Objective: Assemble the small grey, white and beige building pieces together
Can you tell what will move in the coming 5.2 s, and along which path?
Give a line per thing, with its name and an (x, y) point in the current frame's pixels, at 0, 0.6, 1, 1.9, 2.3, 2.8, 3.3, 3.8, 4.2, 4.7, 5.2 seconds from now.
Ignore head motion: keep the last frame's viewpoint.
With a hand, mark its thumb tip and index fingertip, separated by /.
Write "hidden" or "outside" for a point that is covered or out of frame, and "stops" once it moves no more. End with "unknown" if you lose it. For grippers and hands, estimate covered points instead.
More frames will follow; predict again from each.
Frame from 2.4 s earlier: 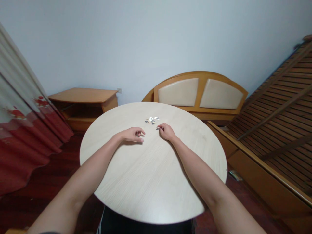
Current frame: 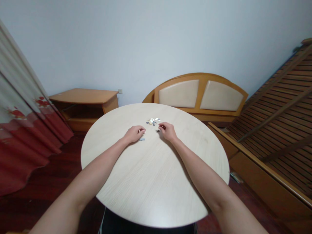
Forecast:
beige building piece: (159, 125) (147, 132) (148, 129) (148, 130) (148, 130) (148, 130) (145, 129) (144, 132) (144, 132) hidden hidden
small grey piece: hidden hidden hidden hidden hidden hidden hidden (154, 125) (163, 126) (152, 127) (149, 130)
right hand: (159, 128)/(157, 126) (149, 131)/(148, 133) (150, 129)/(148, 133) (149, 131)/(148, 132) (149, 131)/(148, 132) (149, 131)/(148, 132) (152, 129)/(150, 128) (153, 129)/(151, 125) (166, 130)/(162, 126) (153, 129)/(150, 127) (148, 130)/(148, 130)

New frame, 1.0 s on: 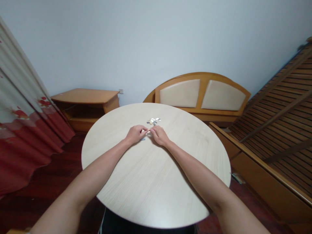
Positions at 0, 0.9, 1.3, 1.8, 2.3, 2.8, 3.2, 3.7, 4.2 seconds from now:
small grey piece: hidden hidden hidden hidden hidden (154, 125) (164, 126) (152, 127) (150, 130)
right hand: (150, 129)/(149, 133) (149, 131)/(148, 132) (149, 131)/(148, 132) (150, 131)/(148, 132) (152, 129)/(150, 127) (154, 129)/(152, 125) (166, 130)/(162, 126) (154, 129)/(151, 127) (149, 130)/(148, 130)

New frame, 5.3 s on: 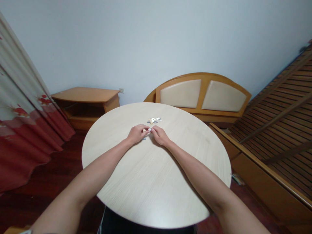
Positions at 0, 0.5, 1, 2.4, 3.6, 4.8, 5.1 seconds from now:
small grey piece: (151, 129) (150, 130) (150, 130) (160, 131) stops
small white piece: hidden hidden hidden (158, 120) (150, 130) stops
right hand: (151, 129)/(151, 134) (151, 130)/(150, 134) (151, 130)/(150, 133) (163, 126)/(158, 122) (151, 130)/(151, 131) stops

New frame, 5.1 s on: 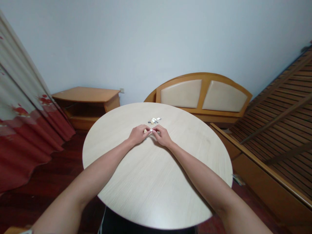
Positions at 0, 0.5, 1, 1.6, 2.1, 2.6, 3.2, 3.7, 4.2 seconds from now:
small white piece: (151, 130) (151, 131) (151, 131) (157, 134) (162, 136) stops
grey narrow plate: hidden hidden hidden hidden (159, 124) (157, 126) (154, 129) (151, 131) (152, 130)
left hand: (151, 131)/(150, 132) (151, 132)/(150, 132) (151, 131)/(150, 132) (149, 131)/(149, 131) (147, 140)/(146, 139) (147, 137)/(147, 138) (150, 134)/(152, 130) (151, 133)/(151, 132) (151, 132)/(151, 133)
right hand: (152, 130)/(151, 132) (152, 131)/(151, 133) (151, 130)/(151, 133) (156, 133)/(158, 135) (160, 126)/(159, 128) unknown

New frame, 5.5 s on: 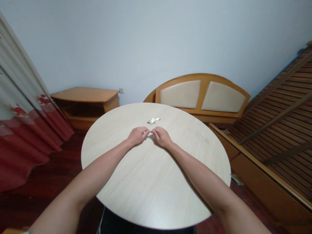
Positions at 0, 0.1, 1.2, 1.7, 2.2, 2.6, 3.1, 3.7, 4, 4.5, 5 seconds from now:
grey narrow plate: (151, 131) (151, 131) (145, 141) stops
short grey plate: hidden hidden hidden hidden (160, 122) (162, 123) (162, 127) (150, 131) stops
right hand: (152, 131)/(151, 134) (152, 131)/(151, 134) (145, 143)/(146, 142) (162, 132)/(160, 131) (161, 125)/(158, 121) (164, 125)/(161, 124) (162, 130)/(160, 127) (151, 132)/(150, 133) stops

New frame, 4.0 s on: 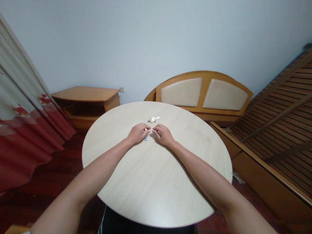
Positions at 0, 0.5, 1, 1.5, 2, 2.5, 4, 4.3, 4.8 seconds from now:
short grey plate: (151, 129) (151, 130) (151, 129) (151, 130) (152, 130) (151, 131) (148, 138) stops
thin beige piece: hidden hidden hidden hidden hidden hidden (151, 122) (152, 125) (163, 123)
left hand: (150, 131)/(150, 130) (150, 131)/(151, 131) (151, 131)/(150, 131) (151, 131)/(150, 131) (150, 131)/(150, 132) (150, 131)/(150, 132) (145, 126)/(146, 130) (149, 133)/(151, 135) (150, 136)/(151, 137)
right hand: (152, 130)/(151, 132) (152, 130)/(151, 133) (152, 130)/(151, 132) (153, 131)/(152, 132) (153, 131)/(152, 133) (152, 132)/(152, 133) (153, 125)/(149, 124) (152, 127)/(152, 127) (163, 123)/(162, 122)

